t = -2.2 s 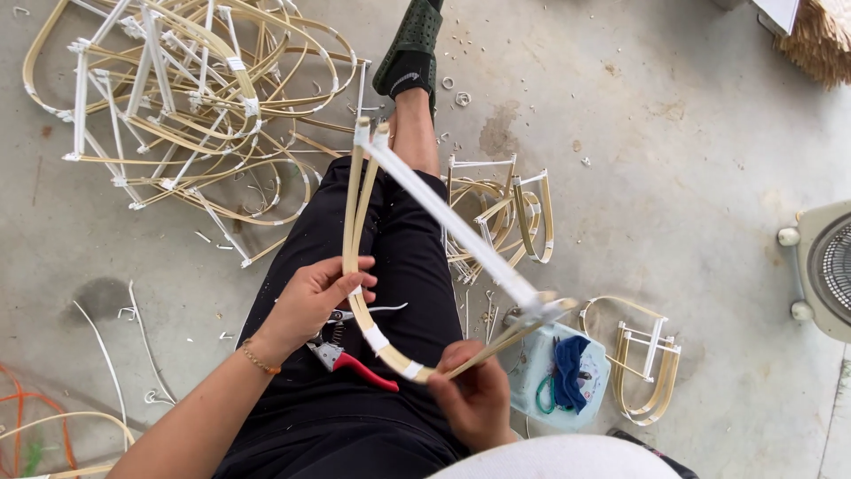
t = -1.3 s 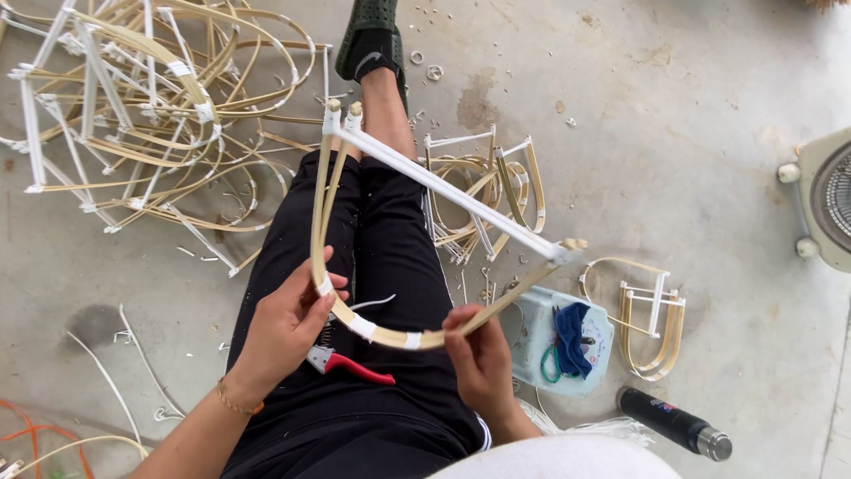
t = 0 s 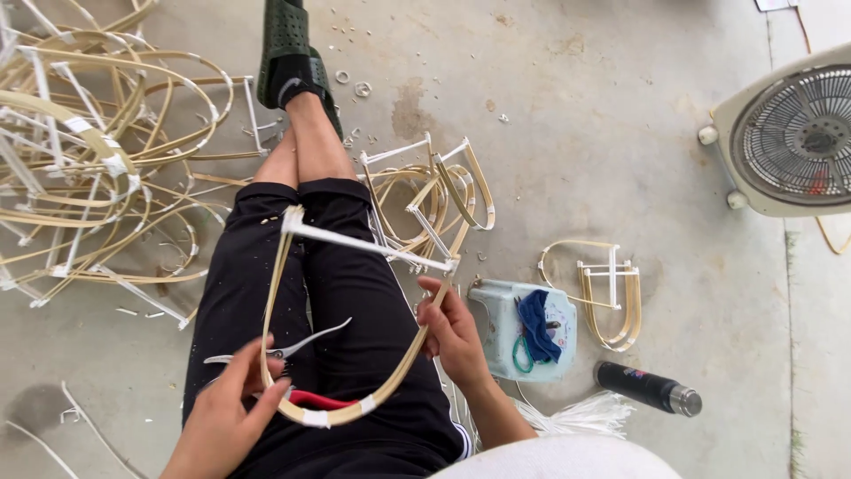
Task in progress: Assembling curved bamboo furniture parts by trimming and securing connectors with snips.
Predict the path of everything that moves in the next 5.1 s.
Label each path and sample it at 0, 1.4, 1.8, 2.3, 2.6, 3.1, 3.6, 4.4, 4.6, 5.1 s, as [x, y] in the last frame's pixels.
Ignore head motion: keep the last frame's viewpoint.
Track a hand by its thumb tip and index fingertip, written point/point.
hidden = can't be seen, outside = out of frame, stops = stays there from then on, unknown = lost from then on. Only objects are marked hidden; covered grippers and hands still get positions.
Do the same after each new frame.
U-shaped bamboo frame with white crossbars: [352, 326] [289, 363] [290, 369] [286, 354] [309, 382] [220, 404] [141, 282] [36, 121] stops
U-shaped bamboo frame with white crossbars: [468, 184] [468, 184] [468, 184] [468, 184] [468, 184] [468, 184] [468, 184] [485, 170] [393, 228] [418, 350]
left hand: [283, 384]/[269, 335] [216, 298]/[191, 253] [208, 302]/[191, 273] [199, 339]/[181, 278] [270, 438]/[264, 359] [300, 328]/[307, 318] unknown
right hand: [433, 305]/[423, 279] [348, 384]/[352, 345] [345, 392]/[348, 358] [377, 335]/[369, 330] [373, 325]/[361, 292] [310, 361]/[299, 363] [422, 243]/[419, 236] [477, 223]/[471, 226] [457, 282]/[445, 289] [434, 305]/[423, 272]

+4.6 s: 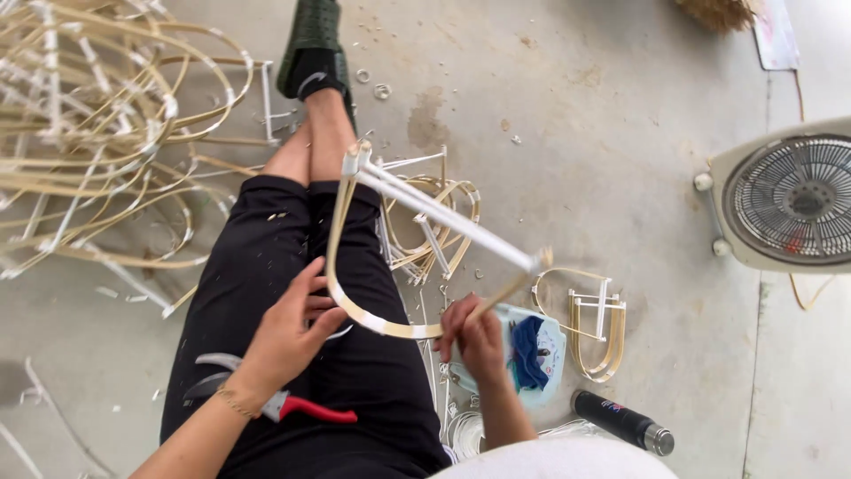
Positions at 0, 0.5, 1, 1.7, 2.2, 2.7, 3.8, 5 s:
red-handled snips: [273, 392] [273, 392] [273, 392] [273, 392] [273, 392] [273, 392] [282, 399] [384, 394]
U-shaped bamboo frame with white crossbars: [415, 253] [431, 389] [376, 312] [310, 324] [307, 335] [309, 345] [318, 386] [308, 440]
left hand: [332, 308]/[317, 264] [306, 395]/[303, 352] [277, 357]/[276, 320] [288, 351]/[306, 331] [220, 239]/[228, 213] [216, 272]/[188, 236] [352, 304]/[365, 300] [309, 362]/[331, 336]
right hand: [475, 316]/[461, 321] [450, 339]/[441, 302] [427, 363]/[421, 326] [364, 428]/[371, 357] [349, 415]/[354, 372] [364, 409]/[367, 362] [312, 388]/[297, 381] [397, 456]/[378, 386]

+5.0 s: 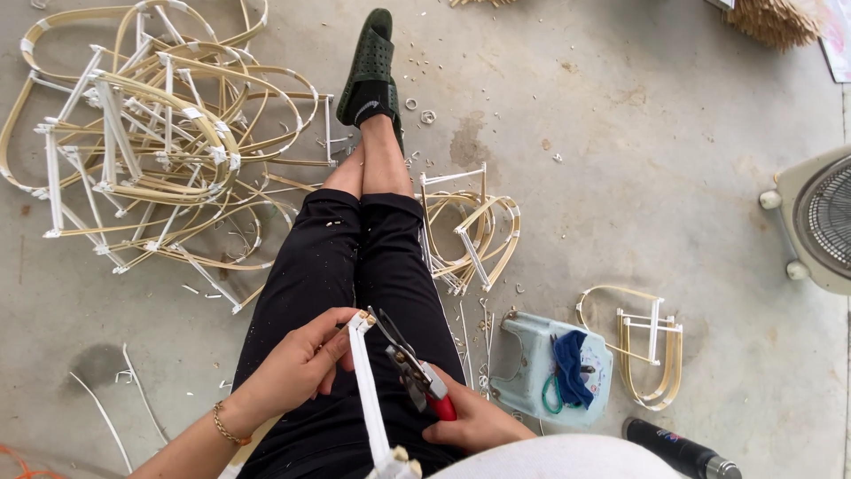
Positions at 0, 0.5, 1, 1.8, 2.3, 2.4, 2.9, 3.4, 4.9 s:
red-handled snips: [418, 375] [414, 381] [407, 379] [369, 376] [349, 379] stops
U-shaped bamboo frame with white crossbars: [348, 406] [366, 419] [359, 423] [120, 221] [166, 138] stops
U-shaped bamboo frame with white crossbars: [488, 241] [488, 241] [488, 241] [488, 241] [481, 237] [486, 238] [483, 318] [351, 289] [367, 330]
left hand: [351, 337]/[371, 317] [358, 355]/[374, 339] [351, 356]/[369, 339] [105, 227]/[117, 228] [319, 307]/[300, 263] [317, 303]/[300, 259] [406, 317]/[408, 267] [314, 285]/[321, 274] [309, 292]/[294, 249]
right hand: [428, 436]/[411, 372] [425, 441]/[409, 356] [409, 425]/[394, 366] [390, 416]/[384, 343] [443, 267]/[450, 254] [455, 265]/[461, 253] [475, 310]/[457, 298] [399, 378]/[399, 351] [431, 345]/[434, 307]

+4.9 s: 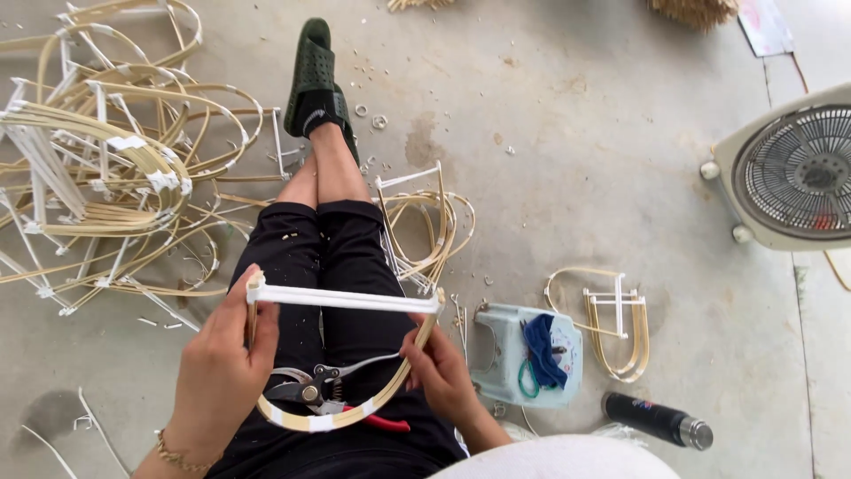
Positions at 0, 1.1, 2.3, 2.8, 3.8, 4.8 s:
red-handled snips: [330, 397] [341, 392] [384, 402] [389, 397] [356, 398] [335, 387]
U-shaped bamboo frame with white crossbars: [340, 349] [226, 418] [320, 446] [329, 449] [150, 401] [89, 156]
U-shaped bamboo frame with white crossbars: [414, 220] [414, 220] [414, 220] [414, 220] [414, 220] [422, 178]
left hand: [280, 316]/[258, 275] [213, 286]/[229, 273] [329, 381]/[346, 360] [337, 380]/[351, 375] [187, 298]/[194, 292] [292, 320]/[260, 276]
right hand: [413, 349]/[412, 312] [342, 428]/[340, 340] [400, 463]/[389, 429] [408, 459]/[385, 376] [388, 430]/[368, 376] [417, 219]/[418, 203]

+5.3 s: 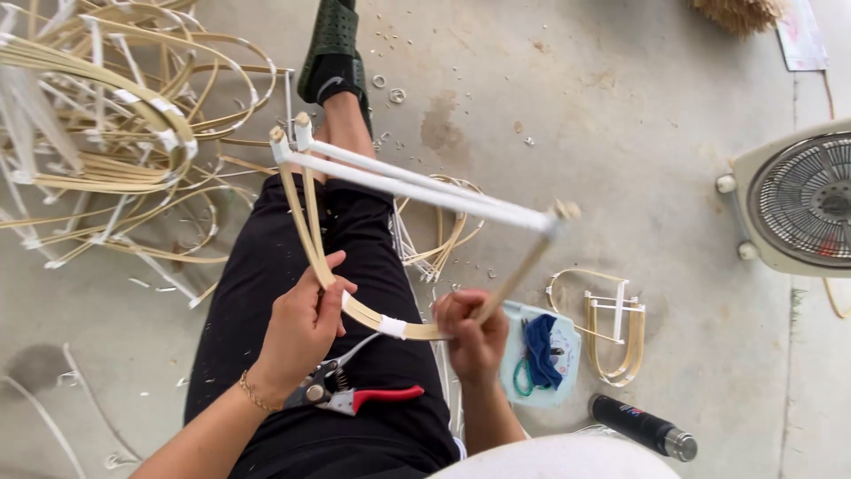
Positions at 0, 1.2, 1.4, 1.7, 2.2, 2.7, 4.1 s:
red-handled snips: [335, 390] [335, 390] [335, 390] [335, 390] [335, 390] [335, 390] [352, 388]
U-shaped bamboo frame with white crossbars: [399, 239] [374, 330] [348, 351] [345, 351] [246, 393] [221, 435] [234, 396]
left hand: [348, 293]/[341, 260] [303, 327]/[287, 282] [283, 287]/[265, 242] [273, 294]/[260, 242] [281, 336]/[295, 323] [326, 409]/[318, 418] [292, 329]/[305, 285]
right hand: [478, 323]/[463, 300] [439, 323]/[430, 296] [419, 338]/[412, 310] [414, 346]/[409, 312] [415, 357]/[408, 328] [357, 392]/[373, 413] [373, 409]/[361, 333]

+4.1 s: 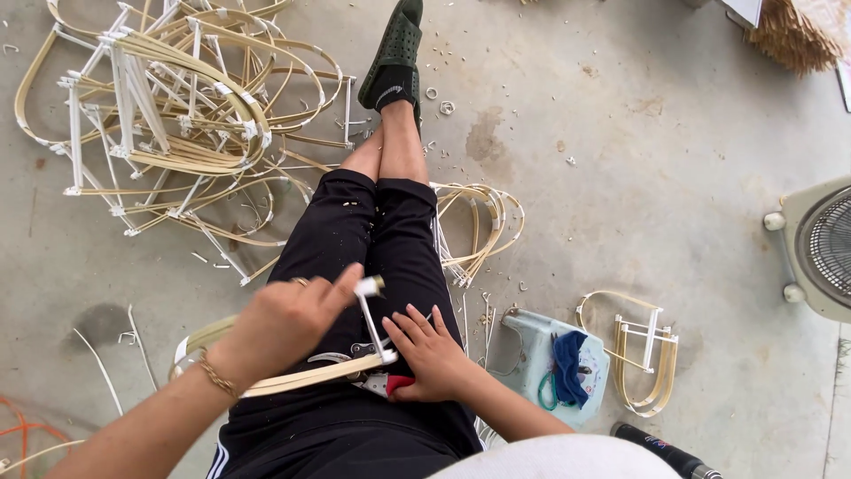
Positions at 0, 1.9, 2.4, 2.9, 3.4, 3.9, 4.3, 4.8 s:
red-handled snips: [376, 373] [448, 308] [437, 320] [421, 336] [397, 359] stops
U-shaped bamboo frame with white crossbars: [286, 349] [357, 293] [335, 301] [309, 310] [292, 332] [296, 376] [296, 376] [298, 352]
left hand: [334, 302]/[350, 262] [315, 233]/[321, 213] unknown
right hand: [395, 396]/[390, 321] [435, 357]/[427, 329] unknown

